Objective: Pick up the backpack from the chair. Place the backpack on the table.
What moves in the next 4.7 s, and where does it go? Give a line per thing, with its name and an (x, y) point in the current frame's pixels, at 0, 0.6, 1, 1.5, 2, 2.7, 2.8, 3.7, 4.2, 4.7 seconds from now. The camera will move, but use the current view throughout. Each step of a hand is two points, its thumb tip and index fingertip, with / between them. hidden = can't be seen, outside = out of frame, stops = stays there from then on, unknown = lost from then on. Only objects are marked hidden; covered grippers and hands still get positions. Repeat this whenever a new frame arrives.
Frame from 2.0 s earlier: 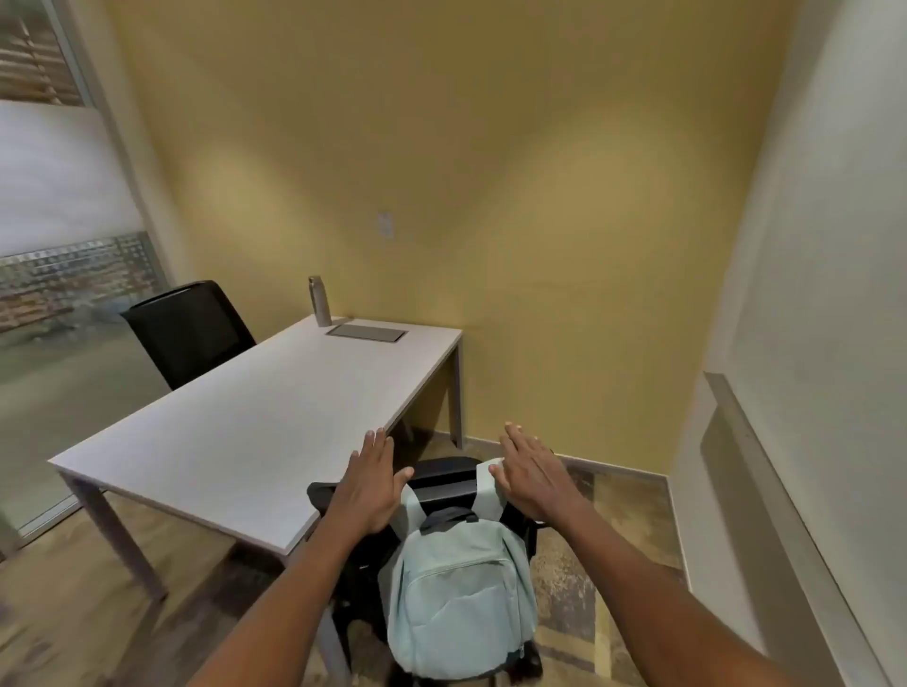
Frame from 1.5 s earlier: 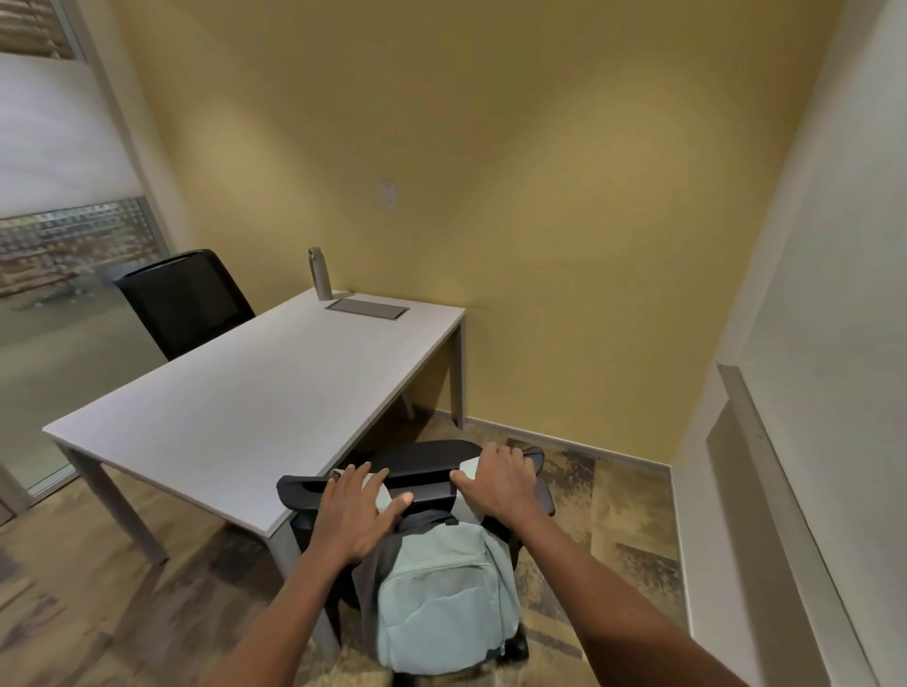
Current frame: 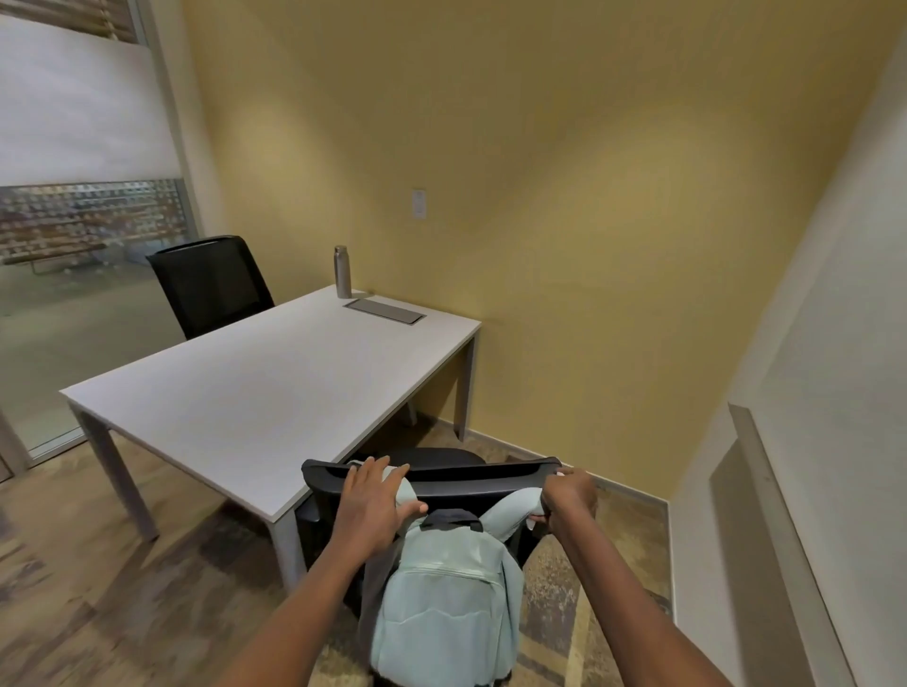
light green backpack: (445, 606) (430, 612) (397, 616) (300, 630) (331, 645) (519, 674) (556, 667) (774, 464) (683, 353) (637, 310)
left hand: (423, 496)/(404, 458) (373, 504)/(376, 525) (320, 503)/(331, 530) (245, 471)/(249, 515) (285, 449)/(272, 500) (505, 503)/(497, 515) (556, 492)/(547, 505) (751, 321)/(745, 331) (655, 275)/(640, 278) (590, 258)/(600, 253)
right hand: (555, 487)/(554, 479) (519, 474)/(506, 461) (487, 469)/(497, 458) (438, 455)/(481, 448) (329, 549)/(357, 545) (539, 525)/(553, 551) (591, 527)/(616, 551) (826, 384)/(836, 373) (716, 293)/(720, 284) (660, 260)/(663, 251)

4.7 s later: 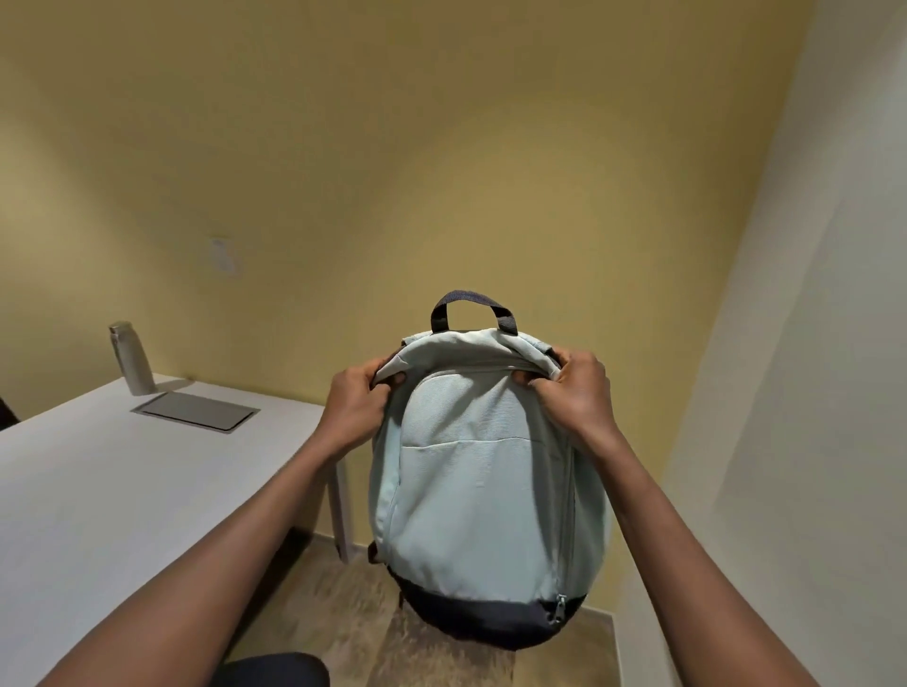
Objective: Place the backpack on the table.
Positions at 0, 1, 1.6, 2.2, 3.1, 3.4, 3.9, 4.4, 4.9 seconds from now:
light green backpack: (485, 484) (379, 361) (310, 347) (270, 351) (281, 362) stops
left hand: (391, 376)/(410, 364) (321, 302)/(329, 303) (256, 289)/(258, 295) (233, 298)/(234, 303) (270, 337)/(243, 334) (266, 338)/(247, 333) (264, 340)/(243, 333) (302, 344)/(278, 336) (326, 351)/(302, 338)
right hand: (519, 376)/(523, 353) (397, 299)/(402, 298) (323, 294)/(336, 296) (284, 304)/(289, 306) (286, 336)/(278, 318) (290, 334)/(288, 316) (299, 325)/(302, 315) (344, 334)/(346, 319) (379, 346)/(381, 331)

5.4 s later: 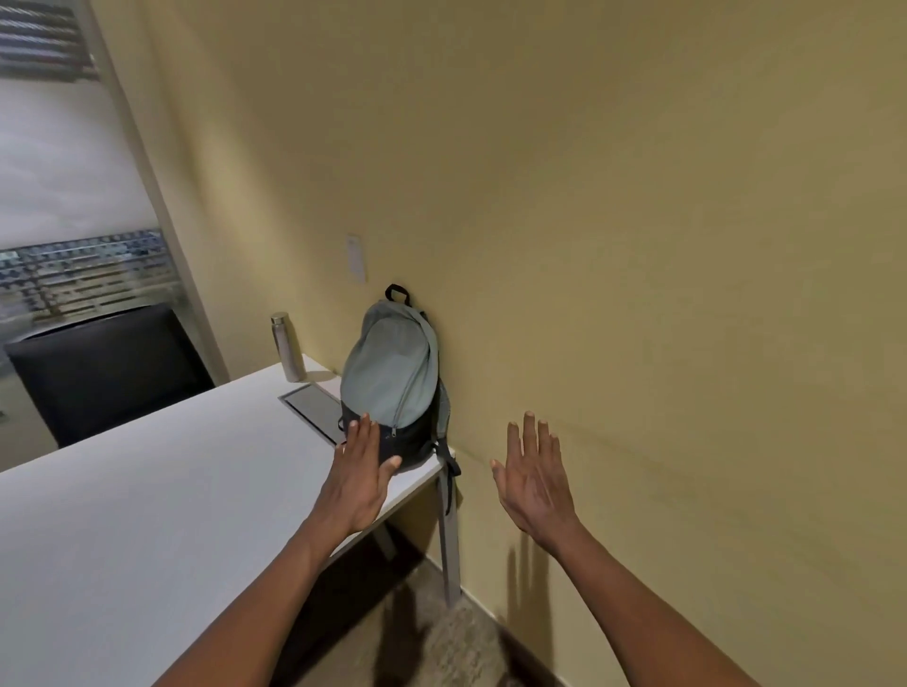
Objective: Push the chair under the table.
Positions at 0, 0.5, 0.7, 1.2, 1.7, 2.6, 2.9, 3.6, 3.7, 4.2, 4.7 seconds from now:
left hand: (393, 455)/(372, 418) (336, 547)/(317, 490) (312, 572)/(291, 510) (229, 665)/(214, 577) outside unknown
right hand: (498, 460)/(518, 428) (472, 569)/(502, 514) (471, 591)/(506, 532) (434, 672)/(480, 592) outside unknown

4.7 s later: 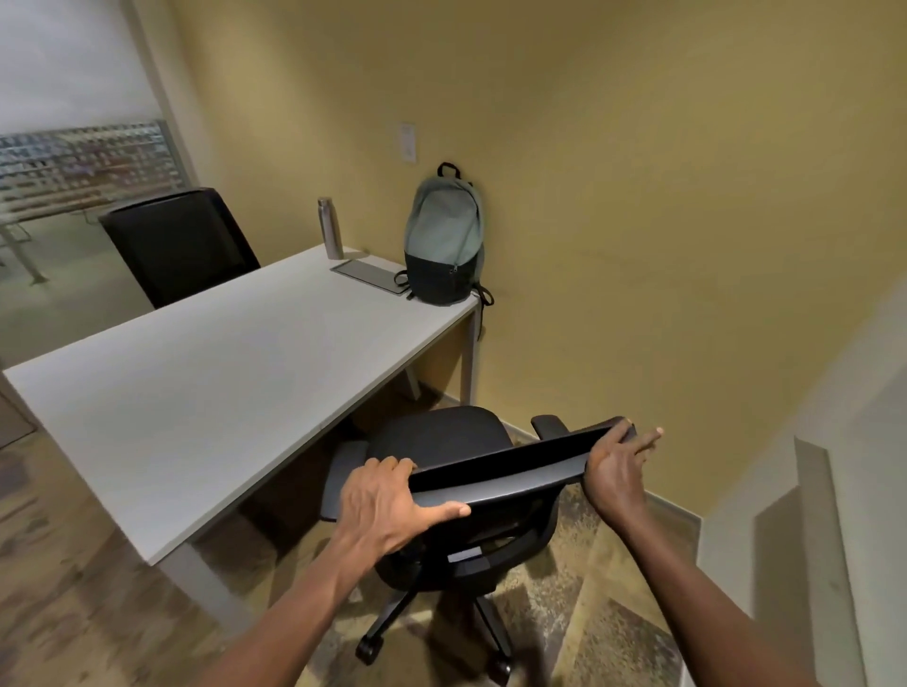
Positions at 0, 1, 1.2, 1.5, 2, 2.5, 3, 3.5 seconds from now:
black office chair: (465, 503) (449, 428) (450, 410) (449, 397) (422, 378) (400, 373) (383, 369) (378, 368)
left hand: (464, 505)/(410, 475) (472, 426)/(417, 436) (477, 400)/(423, 417) (471, 375)/(423, 397) (436, 354)/(391, 378) (414, 341)/(372, 364) (393, 335)/(350, 357) (389, 332)/(346, 355)
right hand: (619, 470)/(630, 436) (540, 385)/(578, 371) (529, 362)/(564, 343) (509, 338)/(528, 343) (471, 329)/(488, 322) (447, 315)/(463, 307) (427, 307)/(449, 300) (424, 307)/(445, 305)

